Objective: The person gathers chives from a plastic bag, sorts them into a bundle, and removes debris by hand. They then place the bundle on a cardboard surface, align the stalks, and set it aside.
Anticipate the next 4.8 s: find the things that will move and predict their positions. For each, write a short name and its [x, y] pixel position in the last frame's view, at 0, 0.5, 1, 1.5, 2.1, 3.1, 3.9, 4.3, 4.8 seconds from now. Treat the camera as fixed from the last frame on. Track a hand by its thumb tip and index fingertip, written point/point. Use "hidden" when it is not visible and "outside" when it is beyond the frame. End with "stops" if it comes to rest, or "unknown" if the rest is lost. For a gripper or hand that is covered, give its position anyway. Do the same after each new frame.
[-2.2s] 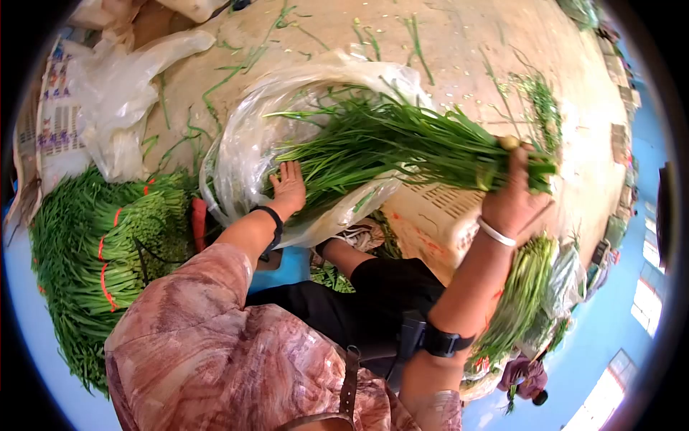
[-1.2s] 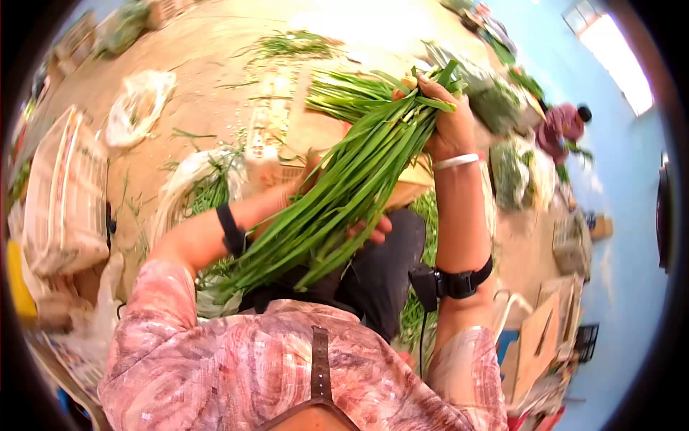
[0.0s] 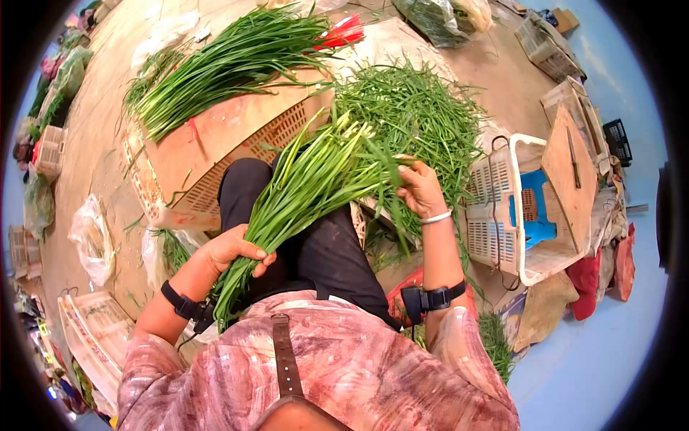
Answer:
left hand: [263, 252]/[273, 246] [262, 250]/[270, 253] [266, 251]/[272, 249] [265, 246]/[272, 245] [258, 242]/[266, 244] [272, 258]/[274, 246] [267, 249]/[263, 228] [267, 249]/[262, 222] [267, 249]/[269, 235]
right hand: [398, 163]/[397, 155] [440, 158]/[442, 158] [394, 161]/[390, 158] [430, 144]/[446, 134] [414, 155]/[411, 159] [436, 144]/[455, 133] [442, 140]/[430, 139] [351, 151]/[351, 143] [403, 119]/[398, 121]

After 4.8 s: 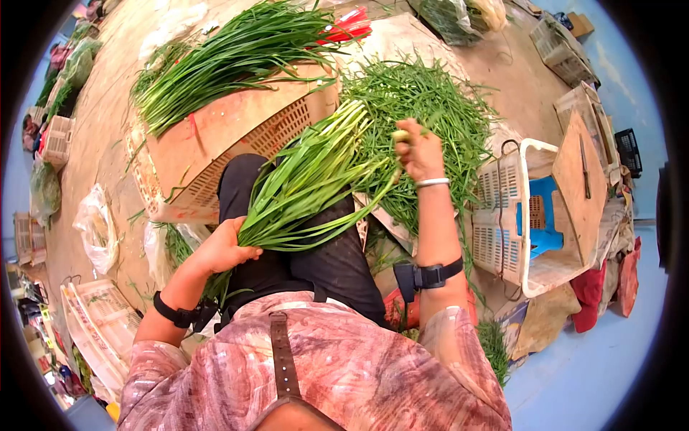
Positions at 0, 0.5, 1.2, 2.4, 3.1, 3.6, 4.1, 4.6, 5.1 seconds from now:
bunch of green chives: [289, 199] [286, 200] [283, 200] [273, 193] [274, 193] [278, 193] [268, 190] [277, 195] [276, 199]
left hand: [260, 250]/[263, 235] [262, 250]/[263, 231] [261, 252]/[262, 232] [246, 235]/[242, 220] [246, 234]/[241, 219] [240, 231]/[241, 209] [207, 210]/[224, 176] [215, 216]/[237, 187] [218, 222]/[236, 189]
right hand: [407, 119]/[402, 121] [385, 127]/[387, 128] [444, 131]/[459, 124] [354, 136]/[354, 129] [371, 135]/[368, 131] [387, 123]/[396, 105] [432, 124]/[431, 124] [378, 146]/[378, 137] [406, 123]/[404, 121]

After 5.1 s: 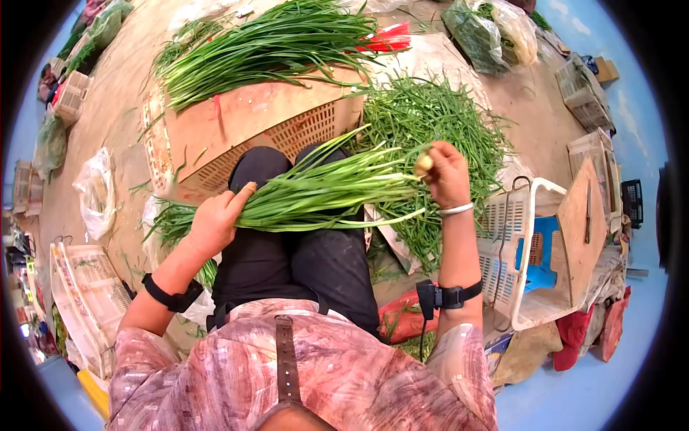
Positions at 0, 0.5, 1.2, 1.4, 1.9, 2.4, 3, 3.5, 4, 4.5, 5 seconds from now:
bunch of green chives: [293, 198] [295, 195] [283, 193] [286, 190] [288, 189] [289, 190] [293, 188] [293, 190] [280, 184] [249, 217] [223, 231]
left hand: [230, 212]/[254, 182] [237, 216]/[247, 179] [232, 214]/[243, 172] [233, 214]/[243, 175] [238, 213]/[249, 170] [240, 211]/[252, 171] [236, 214]/[253, 173] [247, 217]/[253, 176] [247, 240]/[254, 217] [232, 268]/[244, 256] [202, 272]/[220, 257]
right hand: [434, 147]/[432, 145] [398, 159]/[412, 139] [375, 183]/[381, 180] [401, 161]/[402, 164] [384, 167]/[374, 160] [403, 141]/[398, 138] [417, 145]/[425, 114] [391, 144]/[393, 139] [470, 153]/[480, 145] [367, 135]/[370, 116] [266, 160]/[256, 158]

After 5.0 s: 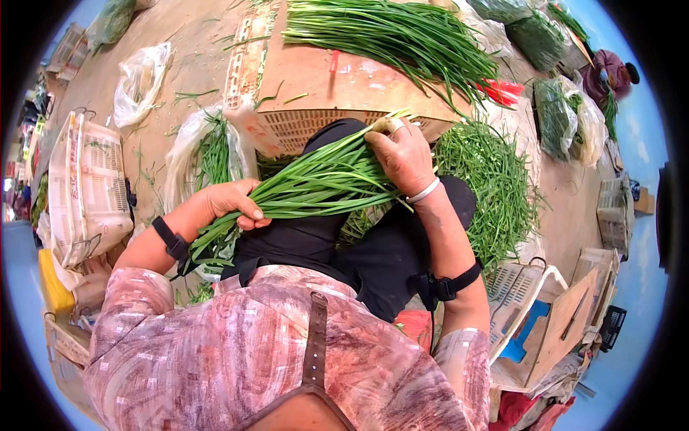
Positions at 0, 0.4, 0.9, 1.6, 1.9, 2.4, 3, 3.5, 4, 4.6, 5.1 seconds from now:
bunch of green chives: [299, 185] [298, 183] [293, 183] [306, 175] [302, 174] [295, 175] [295, 173] [299, 170] [306, 174] [308, 176] [302, 190]
left hand: [258, 217]/[279, 208] [254, 209]/[271, 207] [252, 215]/[269, 209] [257, 211]/[270, 202] [259, 202]/[270, 201] [250, 201]/[263, 201] [250, 200]/[257, 202] [251, 203]/[261, 202] [255, 205]/[265, 202] [257, 203]/[255, 203] [250, 223]/[263, 220]
right hand: [381, 142]/[373, 135] [478, 102]/[478, 102] [374, 157]/[374, 147] [517, 182]/[532, 176] [400, 195]/[422, 135] [378, 205]/[390, 174] [401, 152]/[400, 154] [437, 147]/[441, 135] [418, 120]/[414, 121] [338, 195]/[317, 158] [351, 178]/[341, 141]

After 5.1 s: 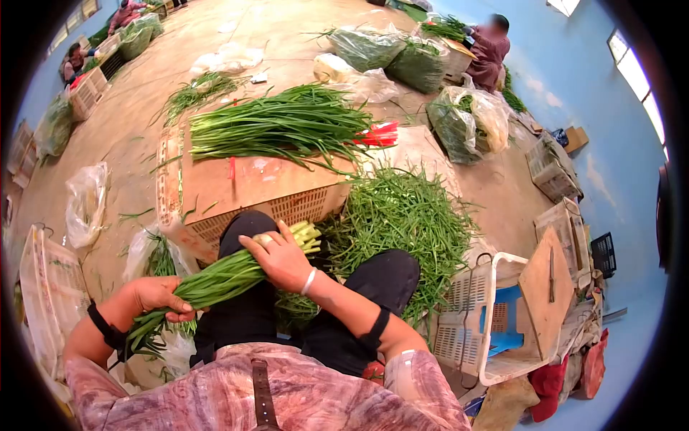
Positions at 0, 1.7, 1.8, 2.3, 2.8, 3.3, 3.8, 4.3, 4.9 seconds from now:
bunch of green chives: [224, 278] [299, 170] [308, 185] [308, 198] [284, 197] [262, 189] [266, 203] stops
left hand: [191, 309]/[203, 307] [156, 11]/[154, 5] [168, 35]/[161, 17] [296, 228]/[305, 236] [299, 230]/[315, 210] [258, 192]/[284, 193] [284, 235]/[301, 225] [266, 240]/[294, 218] [273, 231]/[305, 223]
right hand: [262, 260]/[242, 233] [303, 255]/[298, 250] [304, 251]/[297, 246] [302, 243]/[293, 243] [297, 248]/[276, 250] [281, 253]/[278, 249] [287, 259]/[312, 222] [308, 230]/[307, 214] [295, 248]/[290, 239]

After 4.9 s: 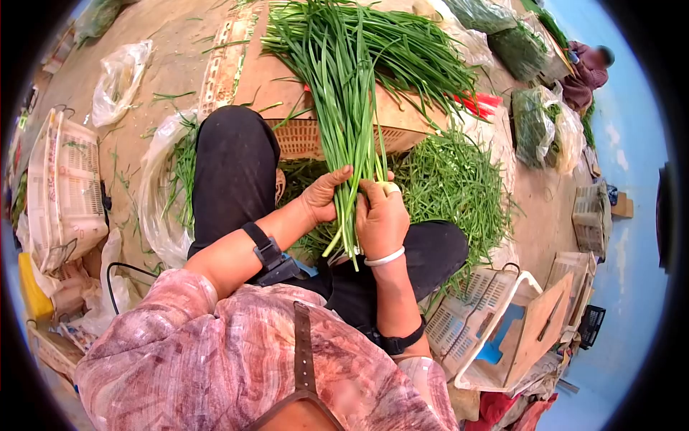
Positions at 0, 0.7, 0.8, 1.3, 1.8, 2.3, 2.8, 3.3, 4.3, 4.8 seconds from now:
bunch of green chives: [347, 127] [344, 119] [342, 118] [348, 122] [351, 119] [362, 129] [360, 127] [359, 126] stops
left hand: [352, 165]/[386, 165] [357, 174]/[373, 163] [356, 172]/[371, 162] [362, 180]/[373, 165] [359, 181]/[373, 166] [345, 182]/[376, 173] [354, 190]/[377, 179] [357, 193]/[369, 181] [362, 196]/[365, 189] [359, 195]/[362, 187]
right hand: [367, 191]/[366, 179] [411, 218]/[416, 195] [471, 232]/[476, 210] [417, 109]/[427, 101] [461, 54]/[462, 57] [470, 53]/[463, 53] [470, 60]/[465, 61] [424, 89]/[419, 82] [385, 65]/[390, 64] [391, 66]/[396, 72]

